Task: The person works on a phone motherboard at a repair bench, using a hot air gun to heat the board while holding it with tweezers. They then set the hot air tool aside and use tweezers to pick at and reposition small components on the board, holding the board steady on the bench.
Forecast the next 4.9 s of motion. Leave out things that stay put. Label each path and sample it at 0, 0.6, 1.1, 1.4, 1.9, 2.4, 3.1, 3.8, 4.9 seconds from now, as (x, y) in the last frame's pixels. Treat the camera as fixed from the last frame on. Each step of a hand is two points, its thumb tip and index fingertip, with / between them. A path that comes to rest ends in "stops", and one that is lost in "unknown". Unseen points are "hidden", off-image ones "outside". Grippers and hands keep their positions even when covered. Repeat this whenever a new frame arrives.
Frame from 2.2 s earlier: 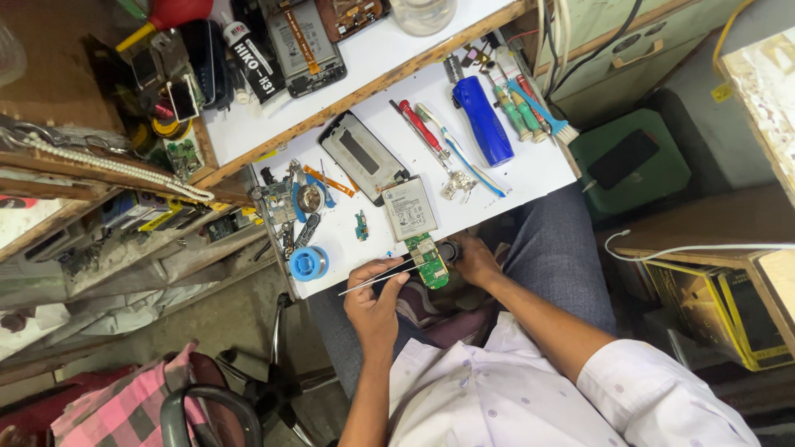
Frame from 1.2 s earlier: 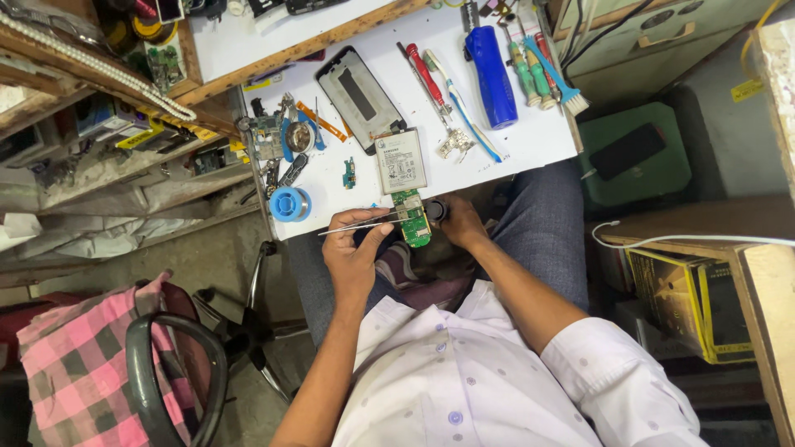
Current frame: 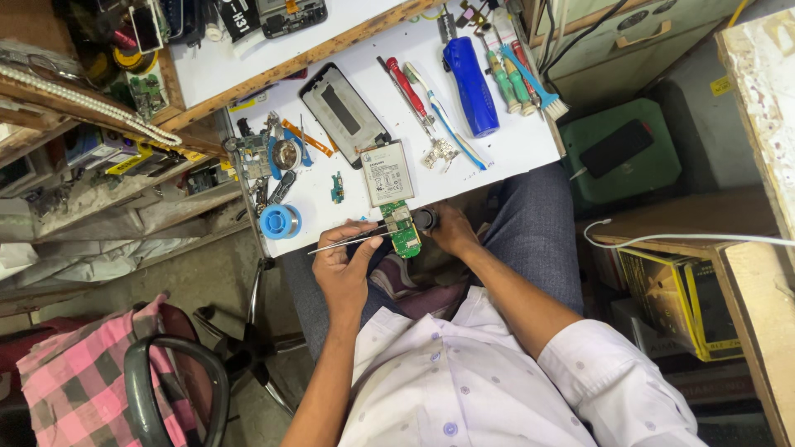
left hand: (381, 230)/(359, 220) (382, 232)/(361, 222) (381, 232)/(362, 223) (382, 233)/(361, 223) (383, 235)/(362, 225) (385, 237)/(366, 228) (388, 239)/(371, 235) stops

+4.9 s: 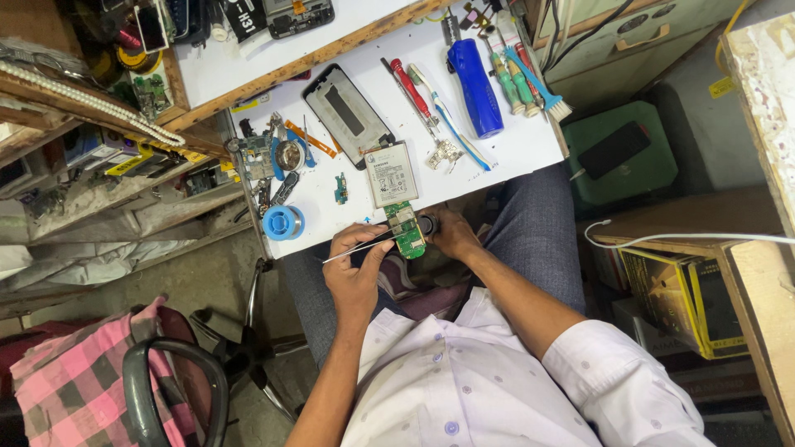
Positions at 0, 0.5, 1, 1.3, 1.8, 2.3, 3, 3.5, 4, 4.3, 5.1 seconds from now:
left hand: (391, 241)/(375, 236) (376, 235)/(359, 224) (379, 226)/(364, 218) (381, 227)/(367, 220) (385, 232)/(371, 225) stops

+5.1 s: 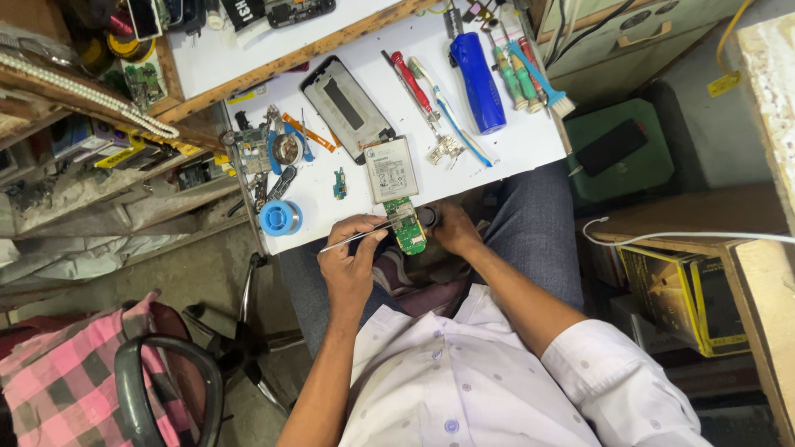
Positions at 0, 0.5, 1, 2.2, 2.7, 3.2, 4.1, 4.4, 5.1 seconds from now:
metal tweezers: (361, 235) (359, 235) (356, 236) (345, 237) (352, 252) (346, 245) (355, 244) stops
black hot air gun: (426, 217) (426, 219) (424, 222) (425, 228) (406, 267) (437, 233) (429, 227) stops
left hand: (381, 232)/(371, 227) (380, 233)/(367, 228) (380, 230)/(366, 224) (369, 236)/(353, 227) (380, 248)/(368, 238) (365, 243)/(352, 234) (378, 240)/(366, 235) stops
right hand: (412, 227)/(413, 199) (416, 231)/(415, 203) (412, 232)/(410, 203) (422, 237)/(414, 211) (418, 268)/(411, 251) (430, 243)/(423, 217) (422, 236)/(412, 211) (423, 236)/(412, 208) (430, 235)/(410, 206)

